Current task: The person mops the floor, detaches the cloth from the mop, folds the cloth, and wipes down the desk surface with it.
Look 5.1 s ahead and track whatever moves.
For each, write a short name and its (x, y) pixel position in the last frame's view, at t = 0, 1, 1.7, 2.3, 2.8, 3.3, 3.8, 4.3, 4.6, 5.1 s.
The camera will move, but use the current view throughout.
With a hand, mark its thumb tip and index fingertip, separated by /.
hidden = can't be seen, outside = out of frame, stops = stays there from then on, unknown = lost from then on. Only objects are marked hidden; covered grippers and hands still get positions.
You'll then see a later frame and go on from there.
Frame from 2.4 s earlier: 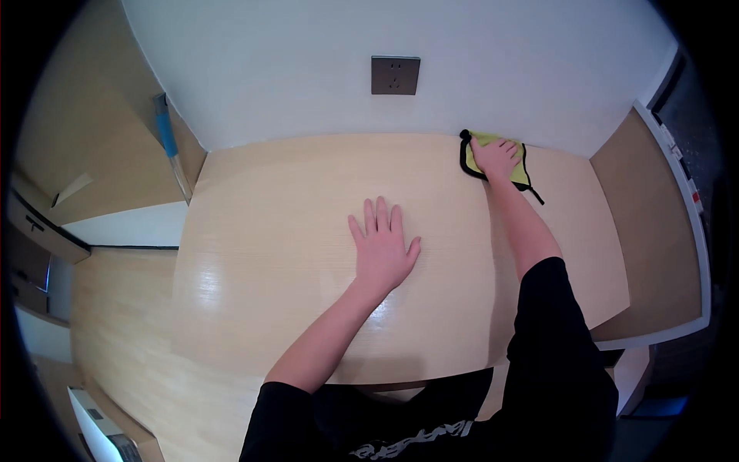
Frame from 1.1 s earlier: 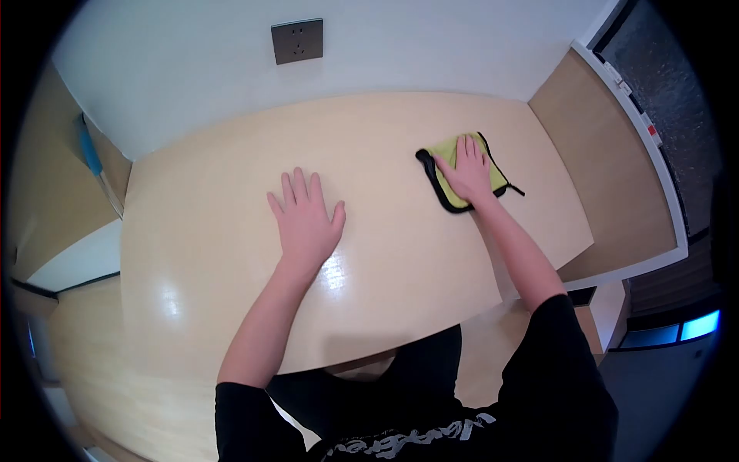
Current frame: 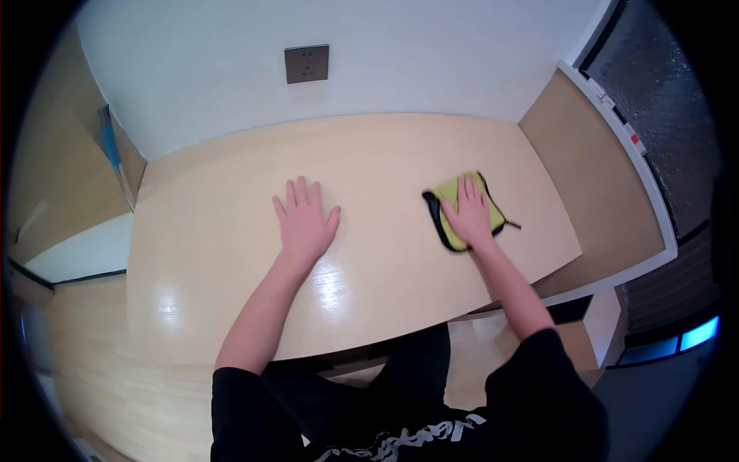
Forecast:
yellow-green cloth with black trim: (464, 211) (458, 162) (457, 139) (484, 273) (480, 251) (475, 193) (472, 173) (470, 157) (471, 155) (494, 257)
left hand: (333, 210)/(312, 184) (335, 209)/(314, 182) (337, 212)/(314, 184) (328, 212)/(309, 187) (368, 234)/(356, 207) unknown
right hand: (441, 202)/(463, 178) (434, 148)/(460, 137) (435, 127)/(459, 120) (460, 269)/(482, 236) (456, 242)/(482, 213) (450, 178)/(475, 162) (448, 158)/(474, 150) (450, 140)/(474, 136) (453, 140)/(476, 136) (474, 248)/(495, 224)

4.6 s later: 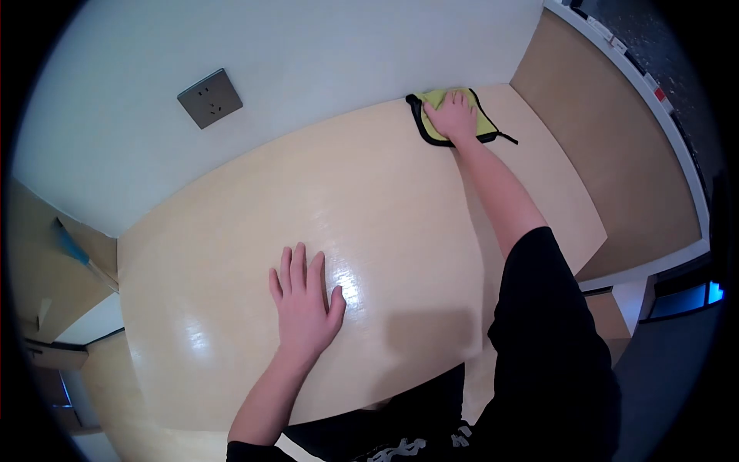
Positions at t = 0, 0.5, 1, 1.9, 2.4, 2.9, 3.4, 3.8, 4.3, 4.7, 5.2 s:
yellow-green cloth with black trim: (451, 117) (499, 249) (504, 256) (472, 113) (526, 292) (513, 199) (491, 104) (494, 113) (517, 202) (521, 208) (495, 102)
left hand: (332, 291)/(318, 256) (341, 281)/(332, 259) (453, 280)/(445, 254) (454, 286)/(452, 253) (451, 285)/(449, 255) (451, 284)/(449, 254) (457, 285)/(453, 254) (454, 292)/(453, 259) (430, 243)/(426, 211) (433, 245)/(427, 213) (436, 250)/(431, 218)
right hand: (424, 105)/(453, 91) (473, 244)/(495, 208) (473, 251)/(499, 212) (445, 101)/(473, 88) (504, 290)/(531, 252) (487, 196)/(514, 168) (464, 90)/(490, 83) (469, 100)/(495, 91) (493, 203)/(510, 166) (496, 208)/(516, 167) (471, 93)/(488, 75)

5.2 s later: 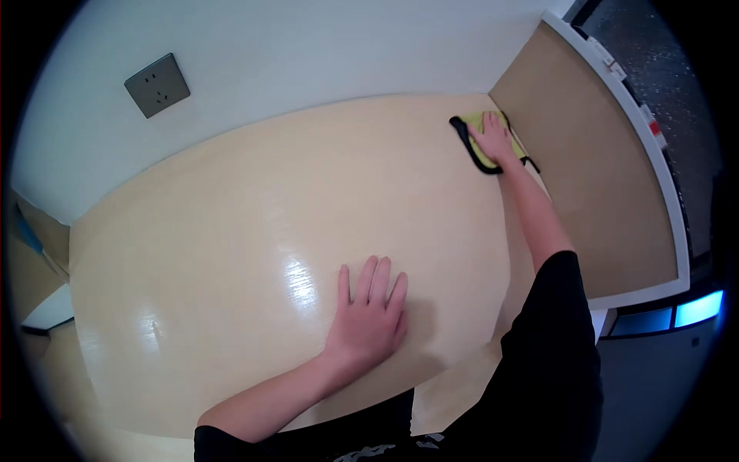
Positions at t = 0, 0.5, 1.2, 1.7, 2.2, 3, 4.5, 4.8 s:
yellow-green cloth with black trim: (488, 141) (489, 127) (535, 269) (494, 243) (435, 116) (473, 314) (398, 138) (417, 241)
left hand: (397, 312)/(397, 277) (398, 320)/(403, 280) (400, 317)/(402, 287) (401, 314)/(399, 284) (409, 318)/(404, 281) (408, 318)/(404, 289) (414, 310)/(408, 298) (401, 323)/(390, 325)
right hand: (464, 127)/(487, 111) (467, 114)/(488, 101) (519, 261)/(544, 236) (467, 236)/(495, 200) (401, 104)/(435, 90) (446, 309)/(473, 267) (360, 129)/(392, 105) (380, 242)/(405, 197)

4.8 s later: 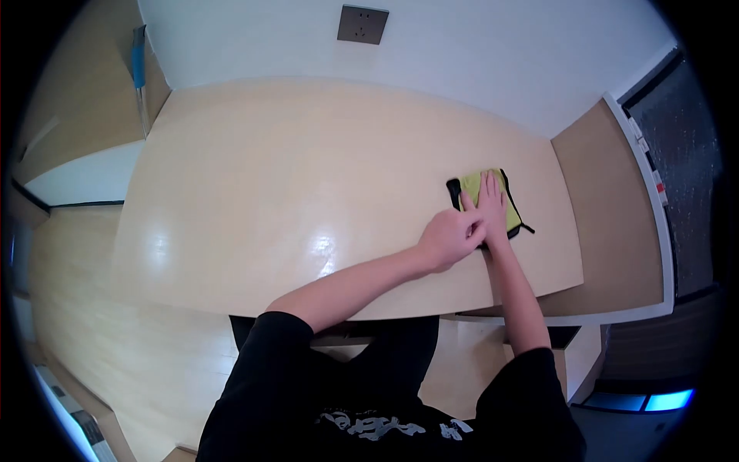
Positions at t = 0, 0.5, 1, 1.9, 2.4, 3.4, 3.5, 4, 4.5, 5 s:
yellow-green cloth with black trim: (486, 204) (466, 283) (452, 132) (400, 276) (397, 196) (393, 164) (385, 204) (350, 267) (352, 136) (360, 104)
left hand: (483, 227)/(472, 231) (346, 163)/(343, 160) (354, 170)/(355, 155) (348, 159)/(347, 147) (342, 134)/(342, 137) (330, 125)/(325, 114) (328, 122)/(326, 114) (311, 129)/(301, 111) (282, 138)/(270, 123) (287, 144)/(275, 124)
right hand: (462, 196)/(486, 172) (437, 281)/(470, 243) (426, 111)/(460, 111) (372, 268)/(409, 232) (361, 178)/(397, 152) (361, 148)/(391, 127) (352, 191)/(381, 160) (313, 269)/(341, 224) (313, 124)/(350, 99) (331, 86)/(371, 79)

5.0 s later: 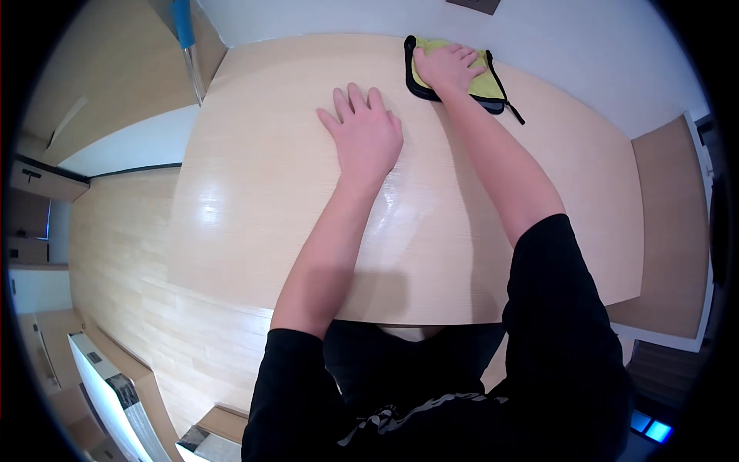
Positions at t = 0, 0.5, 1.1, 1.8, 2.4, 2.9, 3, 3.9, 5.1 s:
yellow-green cloth with black trim: (455, 74) (447, 212) (422, 261) (419, 70) (428, 130) (399, 228) (398, 226) (411, 71) (375, 256)
left hand: (384, 115)/(368, 91) (377, 103)/(363, 86) (439, 309)/(439, 269) (440, 91)/(429, 63) (443, 170)/(438, 128) (419, 242)/(392, 205) (434, 227)/(396, 189) (446, 71)/(413, 44) (403, 264)/(365, 221)
right hand: (424, 51)/(466, 48) (406, 203)/(439, 162) (520, 154)/(527, 138) (522, 159)/(534, 144) (514, 143)/(526, 128) (515, 143)/(526, 130) (515, 144)/(526, 131) (524, 168)/(541, 157) (513, 146)/(527, 133)

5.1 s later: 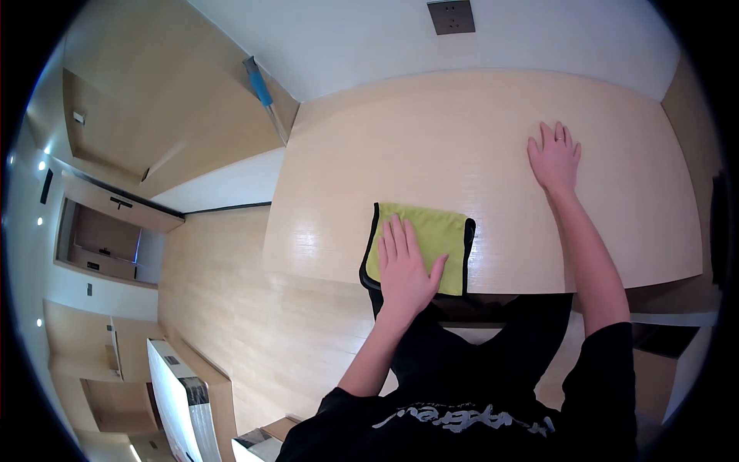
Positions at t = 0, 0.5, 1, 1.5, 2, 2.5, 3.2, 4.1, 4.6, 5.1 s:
yellow-green cloth with black trim: (417, 248) (411, 144) (417, 100) (414, 161) (394, 262) (392, 203) (387, 98) (375, 236) (371, 247) (370, 251)
left hand: (442, 255)/(406, 220) (439, 129)/(402, 112) (435, 81)/(398, 77) (439, 149)/(404, 126) (422, 275)/(386, 243) (421, 202)/(383, 175) (408, 86)/(372, 83) (398, 241)/(369, 212) (370, 288)/(365, 273) (358, 287)/(355, 283)
right hand: (535, 141)/(547, 126) (543, 147)/(555, 130) (549, 155)/(562, 137) (541, 147)/(553, 130) (540, 146)/(552, 130) (543, 149)/(555, 132) (546, 152)/(556, 133) (538, 138)/(548, 121) (538, 135)/(548, 118) (538, 131)/(548, 115)

